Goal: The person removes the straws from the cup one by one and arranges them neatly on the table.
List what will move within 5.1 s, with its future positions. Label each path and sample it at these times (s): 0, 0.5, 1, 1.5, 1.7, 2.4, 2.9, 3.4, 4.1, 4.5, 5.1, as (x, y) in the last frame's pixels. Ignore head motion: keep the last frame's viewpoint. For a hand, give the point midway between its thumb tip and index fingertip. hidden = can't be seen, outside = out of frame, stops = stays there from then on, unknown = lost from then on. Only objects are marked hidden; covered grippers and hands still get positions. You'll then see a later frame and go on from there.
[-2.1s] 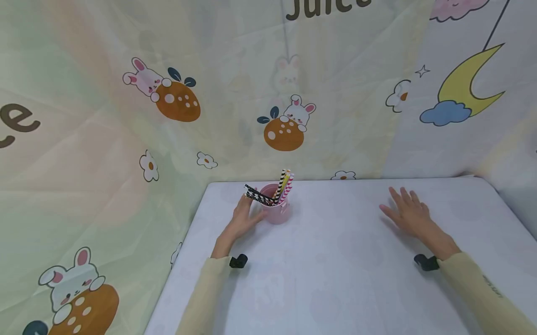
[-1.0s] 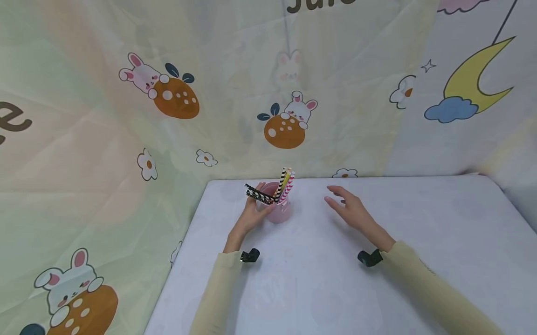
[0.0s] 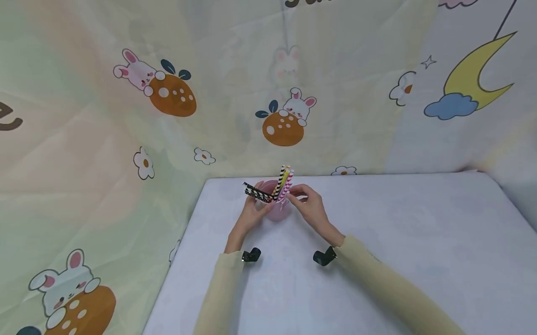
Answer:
pink and white striped straw: (286, 187) (286, 188) (286, 187) (286, 186) (288, 178) (303, 156) (312, 150) (322, 170) (331, 186) stops
right hand: (289, 194) (285, 195) (285, 193) (289, 181) (294, 172) (317, 143) (315, 146) (315, 172) (322, 185) stops

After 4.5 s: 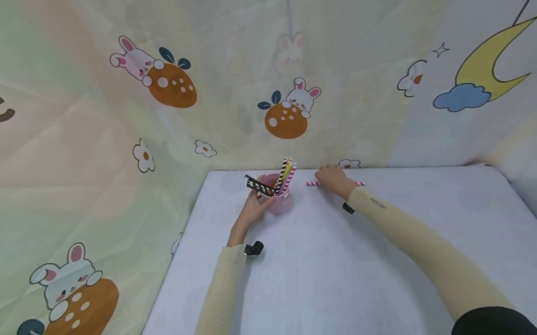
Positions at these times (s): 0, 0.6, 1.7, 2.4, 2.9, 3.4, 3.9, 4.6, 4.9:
red and white striped straw: (289, 180) (289, 180) (289, 180) (289, 180) (289, 179) (288, 178) (294, 167) (322, 154) (332, 169)
right hand: (325, 182) (325, 183) (306, 179) (292, 183) (289, 183) (290, 179) (300, 161) (327, 148) (330, 167)

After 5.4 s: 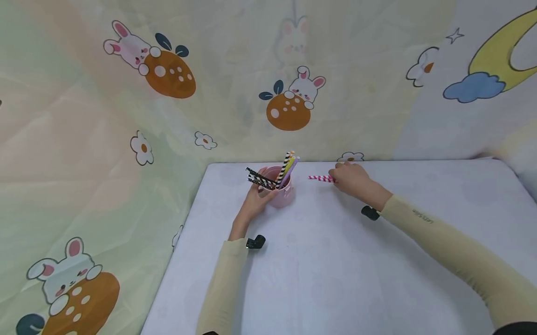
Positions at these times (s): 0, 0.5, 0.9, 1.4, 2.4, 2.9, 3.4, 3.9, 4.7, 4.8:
right hand: (338, 182) (332, 188) (330, 187) (327, 187) (328, 187) (321, 184) (313, 171) (299, 168) (290, 172) (290, 172)

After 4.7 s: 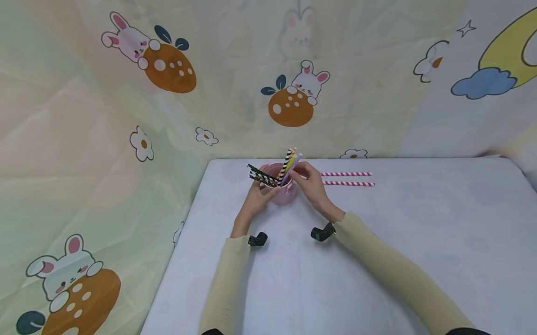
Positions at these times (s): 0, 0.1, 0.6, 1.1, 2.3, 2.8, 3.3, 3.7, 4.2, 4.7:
purple straw: (292, 168) (292, 168) (292, 167) (295, 162) (322, 147) (327, 178) (346, 187) (346, 194) stops
right hand: (292, 169) (292, 169) (293, 167) (299, 158) (328, 143) (324, 174) (336, 188) (335, 192) stops

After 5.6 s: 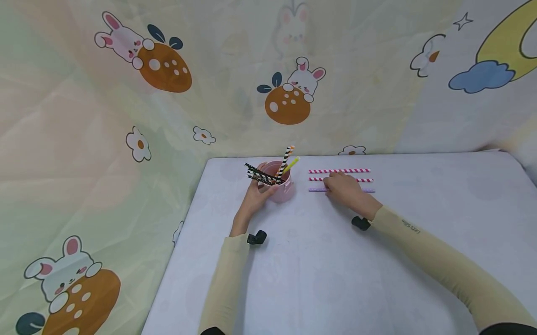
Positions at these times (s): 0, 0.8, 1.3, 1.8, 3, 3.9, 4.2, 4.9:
yellow straw: (289, 167) (289, 167) (289, 167) (289, 167) (289, 166) (293, 162) (295, 161) (304, 151)
right hand: (330, 191) (324, 185) (319, 175) (307, 167) (290, 167) (296, 162) (300, 158) (311, 147)

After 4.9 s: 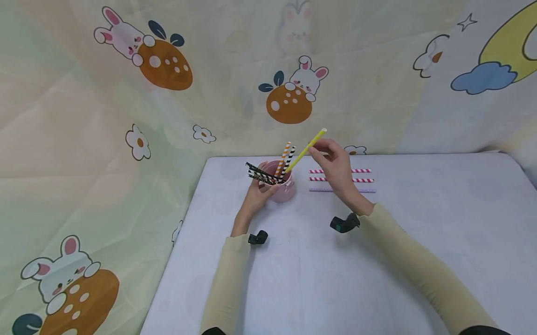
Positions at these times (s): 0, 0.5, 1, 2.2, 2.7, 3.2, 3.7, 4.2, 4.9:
yellow straw: (305, 151) (316, 148) (315, 162) (340, 200) stops
right hand: (314, 147) (323, 145) (319, 160) (328, 198) stops

